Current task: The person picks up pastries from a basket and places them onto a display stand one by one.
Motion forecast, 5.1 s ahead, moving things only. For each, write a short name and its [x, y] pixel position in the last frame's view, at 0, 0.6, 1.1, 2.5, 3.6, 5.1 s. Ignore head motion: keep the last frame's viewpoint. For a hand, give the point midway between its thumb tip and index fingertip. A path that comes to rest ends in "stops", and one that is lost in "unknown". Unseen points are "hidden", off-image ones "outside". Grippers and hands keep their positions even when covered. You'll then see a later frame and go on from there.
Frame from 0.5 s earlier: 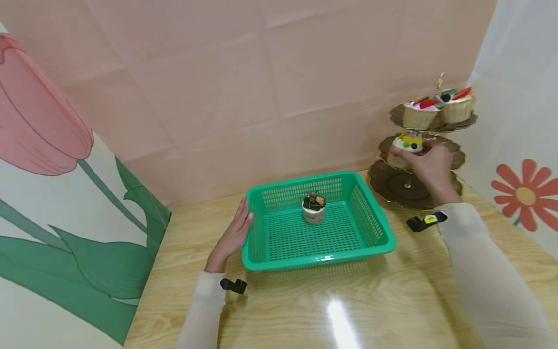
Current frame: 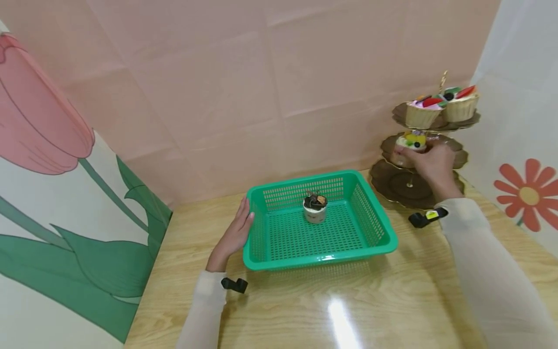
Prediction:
right hand: [418, 148] [420, 149] [422, 153] [341, 175] [325, 200] [319, 197]

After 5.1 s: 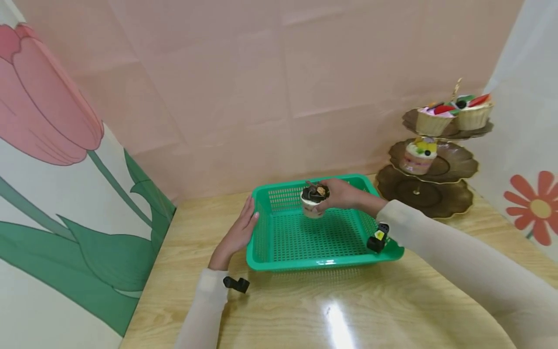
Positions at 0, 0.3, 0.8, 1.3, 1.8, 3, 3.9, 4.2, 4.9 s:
chocolate-topped cup cake: [315, 201] [315, 197] [324, 193] [339, 194] [366, 198] [450, 182] [466, 160] [463, 158] [455, 157]
right hand: [324, 200] [324, 198] [332, 194] [350, 194] [377, 196] [460, 181] [474, 162] [472, 158] [462, 157]

